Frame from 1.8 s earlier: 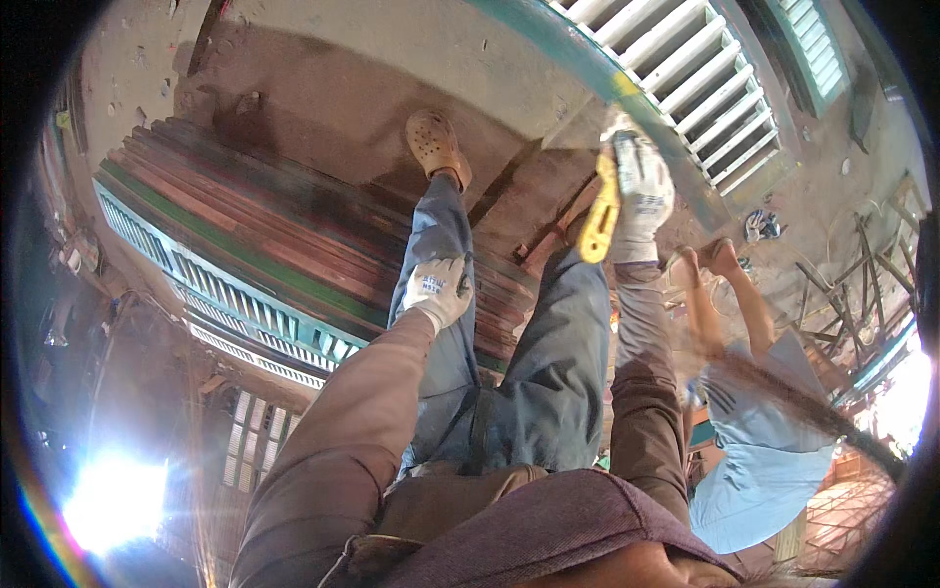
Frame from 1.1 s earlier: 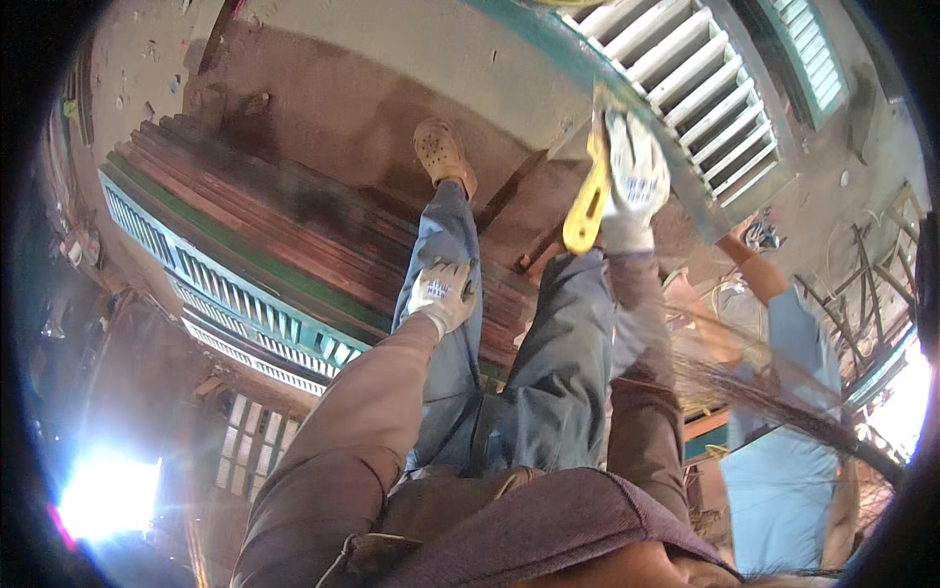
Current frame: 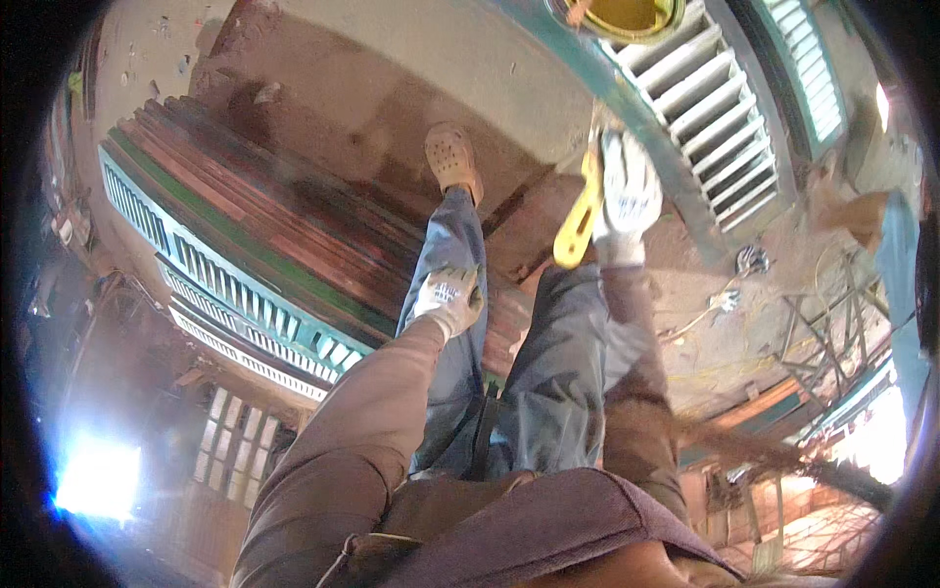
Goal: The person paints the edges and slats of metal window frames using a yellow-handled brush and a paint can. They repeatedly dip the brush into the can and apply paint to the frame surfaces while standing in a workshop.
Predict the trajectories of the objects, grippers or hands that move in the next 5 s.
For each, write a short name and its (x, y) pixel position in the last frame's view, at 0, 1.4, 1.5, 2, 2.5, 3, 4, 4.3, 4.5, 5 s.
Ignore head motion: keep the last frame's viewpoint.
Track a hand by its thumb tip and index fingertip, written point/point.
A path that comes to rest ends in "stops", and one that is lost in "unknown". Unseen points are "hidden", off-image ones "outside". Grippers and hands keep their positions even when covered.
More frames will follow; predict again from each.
yellow-handled putty knife: (589, 188) (575, 213) (576, 220) (587, 187) (549, 118) (596, 135) (571, 185) (532, 147) (573, 204) (673, 256)
left hand: (477, 292)/(473, 272) (479, 297)/(475, 277) (479, 296)/(475, 275) (476, 291)/(474, 273) (476, 295)/(475, 278) (477, 293)/(475, 274) (455, 275)/(455, 250) (448, 285)/(456, 247) (452, 262)/(454, 227) outside
right hand: (603, 169)/(609, 135) (601, 191)/(590, 159) (593, 201)/(583, 171) (608, 164)/(598, 127) (579, 98)/(566, 69) (618, 124)/(608, 76) (587, 152)/(584, 125) (560, 135)/(550, 97) (586, 178)/(602, 155) (676, 250)/(696, 245)

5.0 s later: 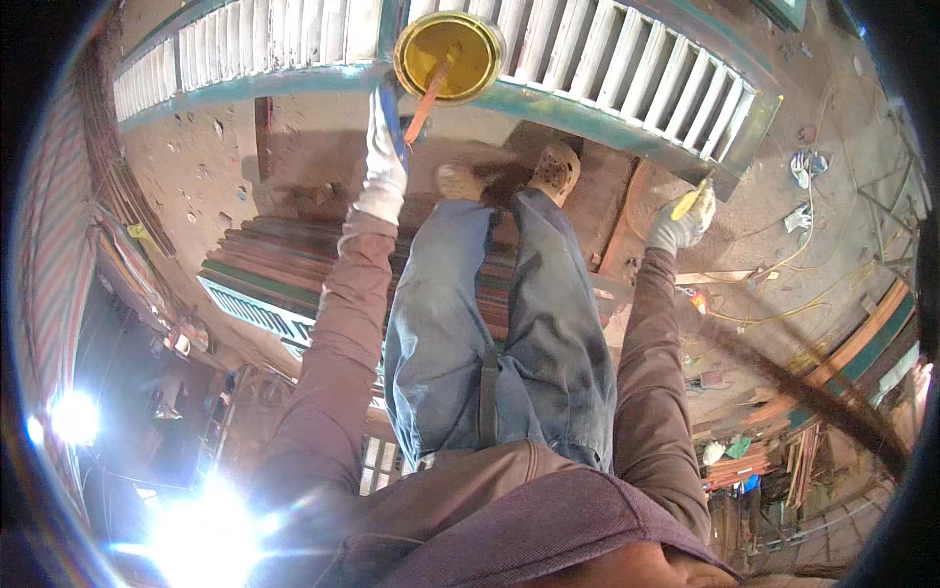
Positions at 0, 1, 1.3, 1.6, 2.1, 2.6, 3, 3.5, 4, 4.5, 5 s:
yellow-handled putty knife: (690, 200) (446, 156) (474, 151) (497, 139) (308, 66) (296, 75) (445, 159) (478, 199) (500, 144) (512, 199) (476, 146)
wooden stirring stick: (427, 100) (427, 100) (338, 95) (250, 102) (137, 132) (147, 141) (202, 98) (215, 115) stops
left hand: (383, 103)/(390, 83) (247, 105)/(229, 74) (270, 97)/(258, 74) (248, 72)/(243, 66) (168, 126)/(176, 115) (193, 126)/(194, 118) (261, 100)/(219, 118) (393, 224)/(370, 203) (395, 266)/(390, 249) (387, 261)/(385, 248) (380, 261)/(380, 250)
right hand: (692, 193)/(708, 179) (425, 147)/(433, 133) (447, 141)/(457, 131) (463, 130)/(481, 118) (274, 74)/(287, 54) (262, 88)/(274, 83) (440, 138)/(435, 112) (481, 170)/(468, 152) (502, 116)/(490, 95) (507, 176)/(497, 153) (484, 122)/(467, 100)

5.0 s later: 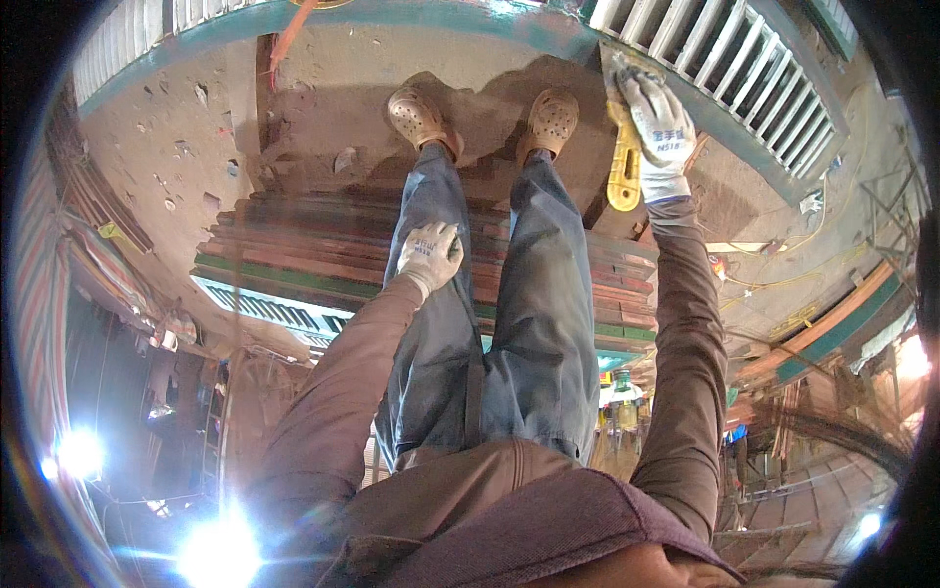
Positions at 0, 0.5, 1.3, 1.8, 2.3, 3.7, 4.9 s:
yellow-handled putty knife: (624, 132) (595, 116) (567, 185) (542, 148) (538, 105) (576, 113) (533, 130)
left hand: (457, 243)/(454, 229) (455, 243)/(454, 226) (457, 245)/(453, 229) (455, 245)/(455, 230) (455, 244)/(454, 230) (450, 246)/(450, 231) (427, 230)/(426, 217)
right hand: (632, 107)/(624, 81) (606, 88)/(599, 62) (568, 153)/(557, 129) (548, 111)/(540, 86) (550, 79)/(549, 52) (573, 93)/(600, 79) (545, 109)/(564, 78)

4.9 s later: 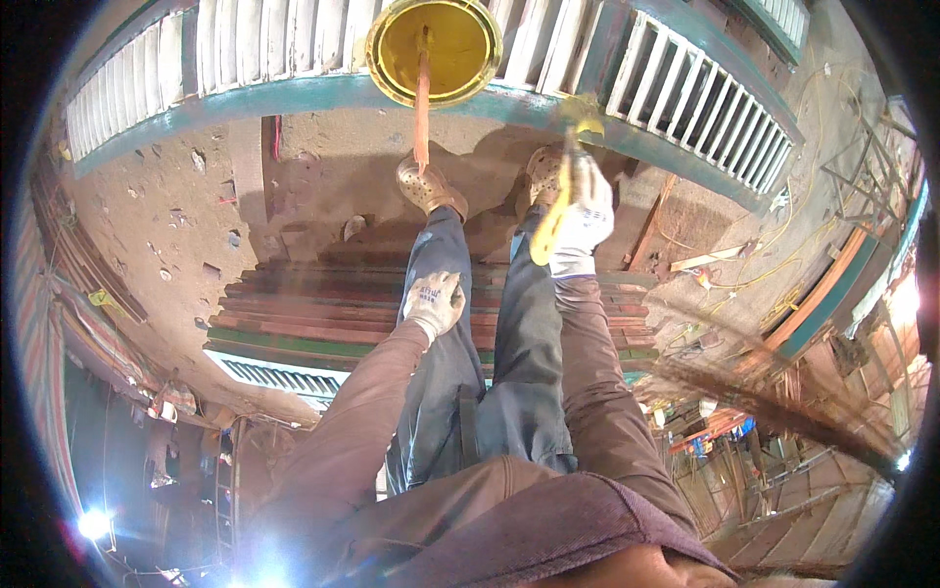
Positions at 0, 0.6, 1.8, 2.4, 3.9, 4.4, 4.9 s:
yellow-handled putty knife: (558, 198) (574, 148) (603, 46) (601, 48) (631, 174) (523, 115) (552, 133)
left hand: (459, 290)/(455, 277) (460, 290)/(457, 278) (460, 287)/(458, 275) (445, 279)/(444, 268) outside outside outside
right hand: (566, 179)/(580, 152) (576, 140)/(598, 118) (606, 73)/(612, 64) (600, 76)/(606, 75) (607, 149)/(624, 142) (541, 114)/(559, 99) (571, 116)/(593, 112)

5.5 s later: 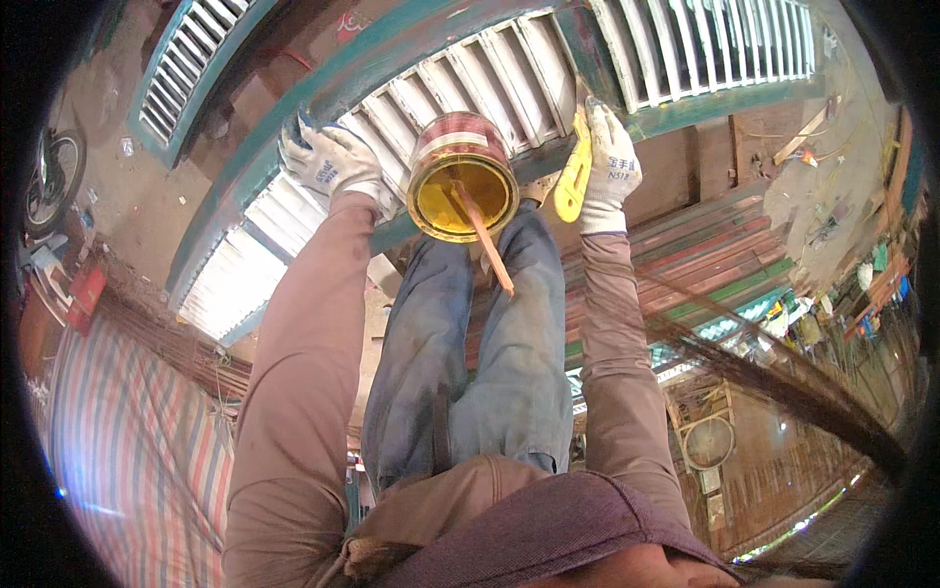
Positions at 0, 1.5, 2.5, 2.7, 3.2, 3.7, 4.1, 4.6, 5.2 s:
yellow-handled putty knife: (580, 150) (592, 111) (552, 126) (597, 108) (551, 95) (596, 189) (577, 207) (582, 237) (594, 184)
left hand: (326, 130)/(299, 120) (331, 126)/(303, 114) (330, 133)/(302, 121) (328, 129)/(299, 118) (324, 130)/(297, 117) (321, 132)/(295, 120) (317, 129)/(289, 121) (317, 127)/(291, 119) (306, 120)/(277, 116)
right hand: (585, 125)/(592, 102) (599, 93)/(607, 67) (568, 103)/(568, 79) (595, 93)/(606, 66) (565, 84)/(569, 58) (604, 163)/(612, 138) (588, 181)/(586, 159) (587, 215)/(584, 193) (592, 159)/(576, 141)

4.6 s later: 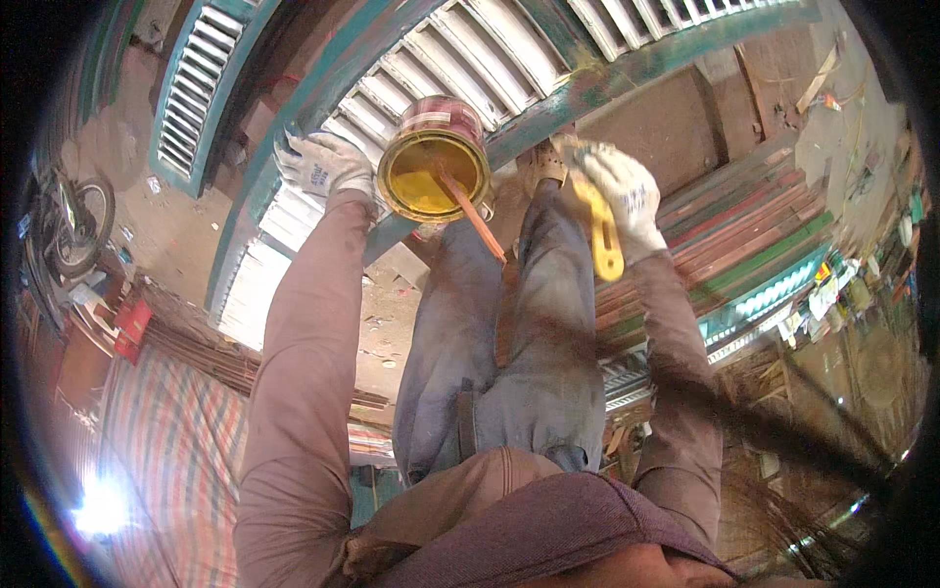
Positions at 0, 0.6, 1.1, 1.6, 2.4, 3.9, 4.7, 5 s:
yellow-handled putty knife: (592, 206) (596, 148) (636, 149) (627, 158) (593, 154) (606, 149) (583, 179) (616, 141)
open can of yellow paint: (435, 162) (435, 162) (432, 162) (301, 169) hidden (311, 186) stops
wooden stirring stick: (472, 215) (472, 215) (472, 215) hidden hidden (270, 251) (270, 275) (266, 275)
left hand: (312, 136)/(287, 133) (302, 132)/(276, 133) (382, 157)/(378, 139) (269, 184)/(282, 175) (329, 179)/(307, 170) (270, 197)/(253, 202) (254, 220)/(253, 220) (263, 209)/(252, 208)
right hand: (594, 181)/(587, 158) (590, 123)/(567, 106) (627, 123)/(608, 105) (611, 132)/(589, 119) (581, 127)/(552, 115) (621, 132)/(608, 112) (586, 154)/(576, 135) (623, 120)/(619, 106)

